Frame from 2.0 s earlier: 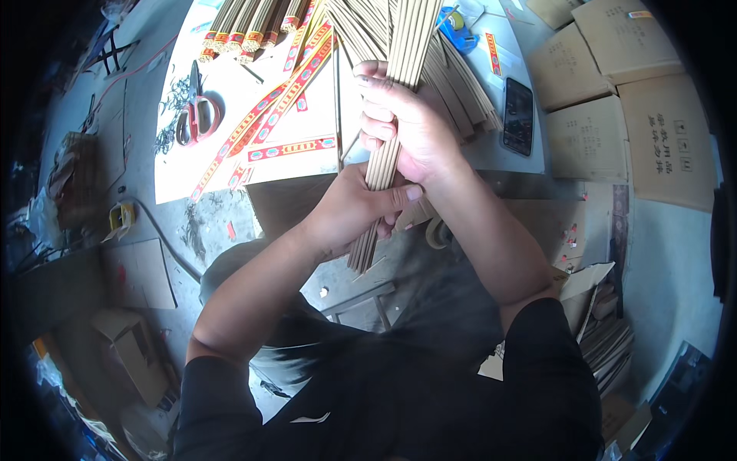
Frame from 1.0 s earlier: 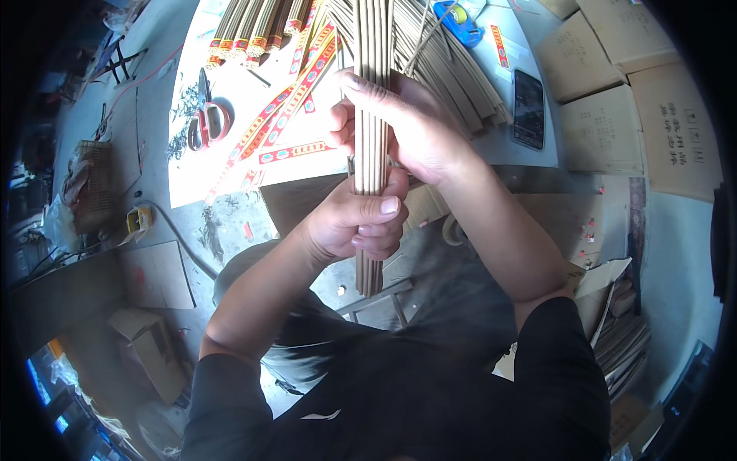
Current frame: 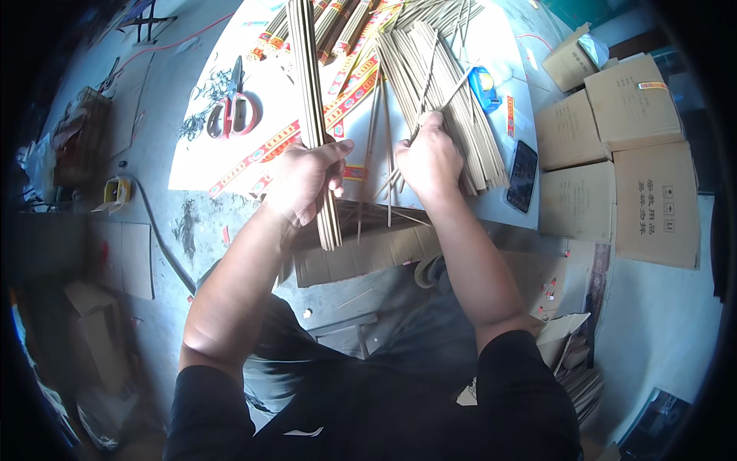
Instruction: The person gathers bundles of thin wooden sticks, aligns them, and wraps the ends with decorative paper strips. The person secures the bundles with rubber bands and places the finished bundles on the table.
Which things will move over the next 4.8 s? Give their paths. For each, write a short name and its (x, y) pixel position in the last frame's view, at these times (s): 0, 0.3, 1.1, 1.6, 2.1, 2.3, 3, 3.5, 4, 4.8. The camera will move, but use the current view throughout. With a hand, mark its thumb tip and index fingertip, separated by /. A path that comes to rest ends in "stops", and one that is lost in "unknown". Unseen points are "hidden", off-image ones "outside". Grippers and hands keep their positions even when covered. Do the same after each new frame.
bundle of thin wooden sticks: (313, 121) (328, 134) (348, 143) (349, 140) (379, 142) (375, 142) (439, 165) (444, 123) (449, 113) (477, 148)
small handful of wooden sticks: (420, 133) (413, 130) (393, 141) (445, 162) (392, 144) (384, 143) hidden hidden hidden hidden
left hand: (347, 146)/(343, 151) (356, 160)/(353, 166) (378, 155)/(385, 160) (380, 143)/(379, 153) (385, 126)/(407, 136) (390, 126)/(405, 134) (450, 223)/(437, 213) (431, 157)/(432, 127) (430, 171)/(428, 147) (465, 215)/(461, 205)
right hand: (405, 143)/(432, 127) (397, 153)/(422, 131) (389, 155)/(401, 149) (431, 151)/(435, 164) (393, 157)/(406, 137) (386, 165)/(396, 142) (439, 108)/(431, 99) (413, 106)/(440, 56) (422, 92)/(435, 70) (485, 98)/(472, 78)

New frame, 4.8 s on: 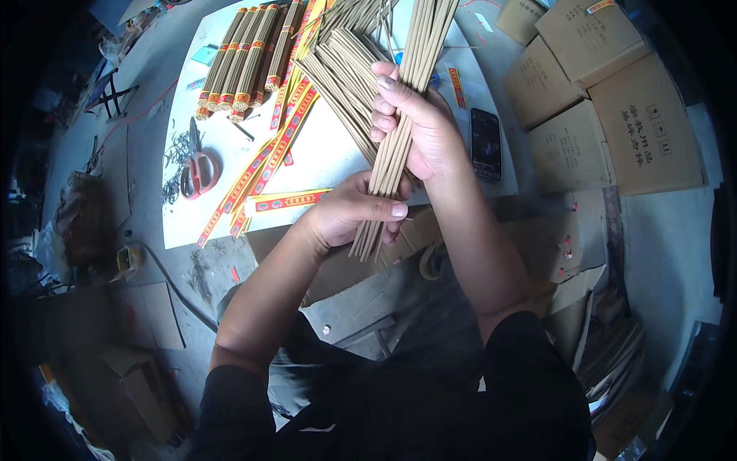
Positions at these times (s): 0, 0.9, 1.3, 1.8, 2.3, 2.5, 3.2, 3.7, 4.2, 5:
bundle of thin wooden sticks: (398, 136) (395, 142) (386, 134) (391, 132) (390, 135) (390, 138) (393, 147) (390, 150) (387, 147) (382, 145)
left hand: (405, 206)/(407, 196) (404, 221)/(396, 211) (404, 193)/(396, 189) (392, 188)/(384, 184) (402, 202)/(392, 203) (401, 208)/(391, 206) (410, 212)/(403, 210) (409, 211)/(398, 213) (412, 205)/(398, 205) (406, 191)/(402, 186)
right hand: (386, 86)/(376, 70) (375, 97)/(365, 87) (358, 104)/(360, 90) (361, 104)/(368, 100) (363, 106)/(362, 99) (364, 111)/(361, 102) (375, 109)/(356, 96) (371, 105)/(357, 96) (363, 103)/(358, 97) (354, 102)/(355, 92)

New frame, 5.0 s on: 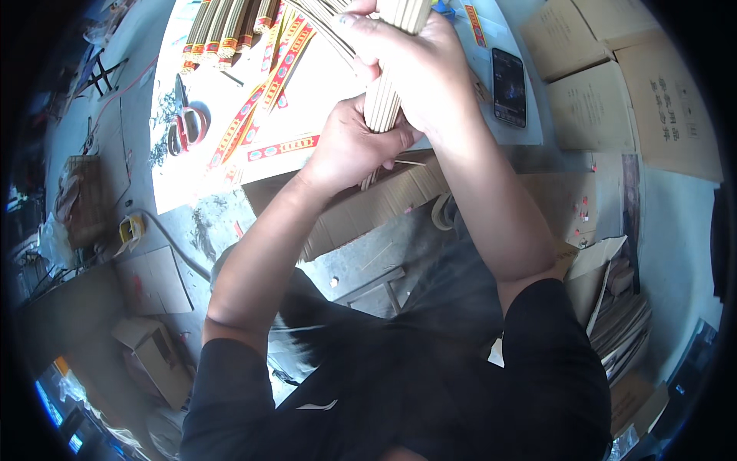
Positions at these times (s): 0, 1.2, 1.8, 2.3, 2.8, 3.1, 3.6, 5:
bundle of thin wooden sticks: (389, 75) (398, 64) (404, 64) (411, 54) (400, 75) (401, 89) (394, 71) (431, 66)
left hand: (419, 131)/(415, 125) (412, 113)/(409, 94) (415, 110)/(416, 94) (391, 100)/(381, 84) (406, 157)/(396, 153) (422, 168)/(404, 166) (398, 105)/(380, 80) (444, 138)/(432, 134)

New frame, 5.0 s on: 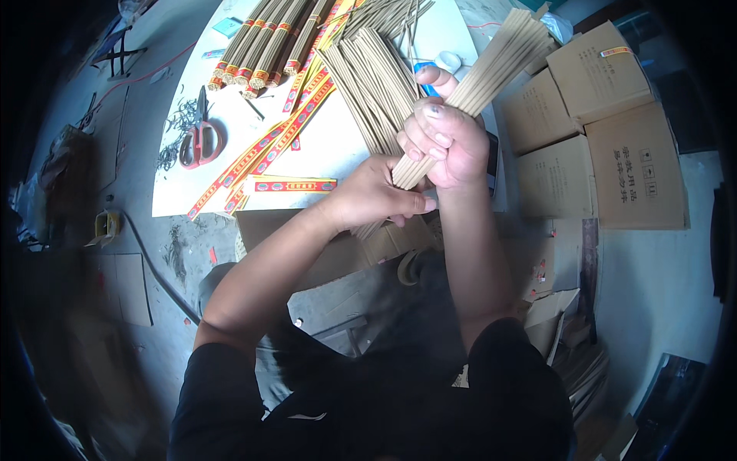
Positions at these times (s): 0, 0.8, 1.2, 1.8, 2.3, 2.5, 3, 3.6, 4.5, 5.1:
bundle of thin wooden sticks: (432, 144) (421, 153) (409, 142) (403, 144) (420, 139) (393, 145) (382, 149) (399, 163) (365, 172) (331, 192)
left hand: (429, 200)/(419, 196) (410, 171)/(409, 164) (407, 172)/(406, 167) (404, 169)/(407, 145) (405, 175)/(403, 171) (398, 181)/(395, 164) (412, 170)/(412, 144) (400, 206)/(387, 208) (357, 191)/(354, 195) (328, 213)/(332, 224)
right hand: (433, 107)/(414, 75) (377, 121)/(376, 99) (382, 116)/(383, 106) (365, 136)/(362, 113) (397, 117)/(396, 80) (369, 136)/(369, 99) (370, 128)/(375, 105) (395, 113)/(390, 97) (364, 131)/(372, 119) (323, 145)/(325, 138)

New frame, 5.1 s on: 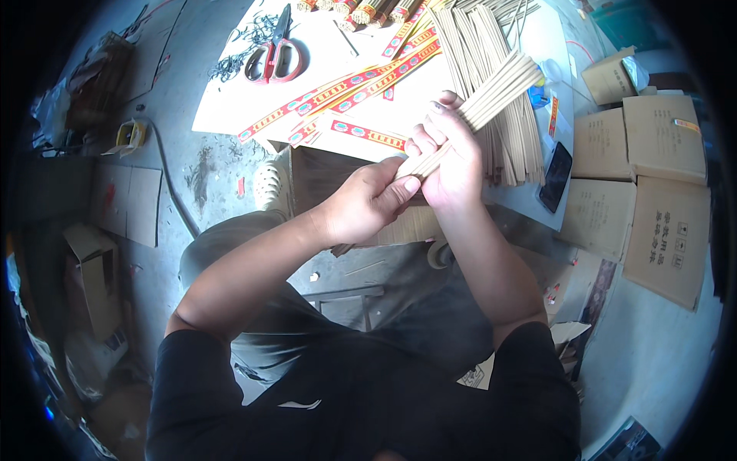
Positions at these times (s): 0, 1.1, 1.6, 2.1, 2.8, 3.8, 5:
bundle of thin wooden sticks: (428, 158) (418, 166) (421, 162) (337, 101) (360, 101) (407, 132) (402, 141)
red and yellow paper strip: (372, 135) (372, 135) (372, 135) (372, 135) (389, 137) (415, 159) (427, 167)
left hand: (419, 179)/(414, 192) (411, 177)/(412, 192) (414, 175)/(411, 190) (332, 114)/(346, 131) (353, 114)/(370, 130) (393, 159)/(406, 139) (397, 157)/(406, 145)
right hand: (438, 107)/(440, 99) (429, 106)/(429, 99) (430, 106)/(432, 96) (387, 141)/(395, 115) (414, 152)/(412, 150) (429, 147)/(419, 148) (440, 175)/(426, 164)

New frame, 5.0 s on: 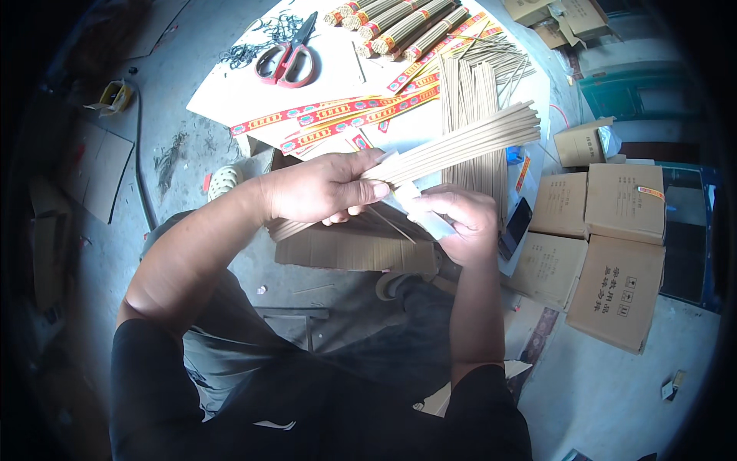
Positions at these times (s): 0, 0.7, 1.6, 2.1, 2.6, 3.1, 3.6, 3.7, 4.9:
bundle of thin wooden sticks: (394, 173) (395, 210) (395, 225) (395, 223) (391, 226) (391, 227) (387, 223) stops
red and yellow paper strip: (412, 202) (399, 224) (390, 220) (383, 216) (383, 220) (385, 219) (383, 208) (385, 207) (435, 227)
left hand: (390, 187)/(394, 178) (395, 229)/(399, 217) (395, 220)/(407, 219) (393, 223)/(397, 222) (386, 223)/(401, 212) (382, 225)/(392, 216) (379, 226)/(374, 225) (376, 229)/(367, 229) (393, 234)/(374, 212)
right hand: (420, 211)/(413, 199) (417, 214)/(418, 208) (419, 215)/(410, 211) (413, 210)/(409, 205) (415, 212)/(406, 211) (416, 212)/(405, 209) (402, 211)/(413, 182) (402, 210)/(414, 177) (412, 203)/(427, 164)

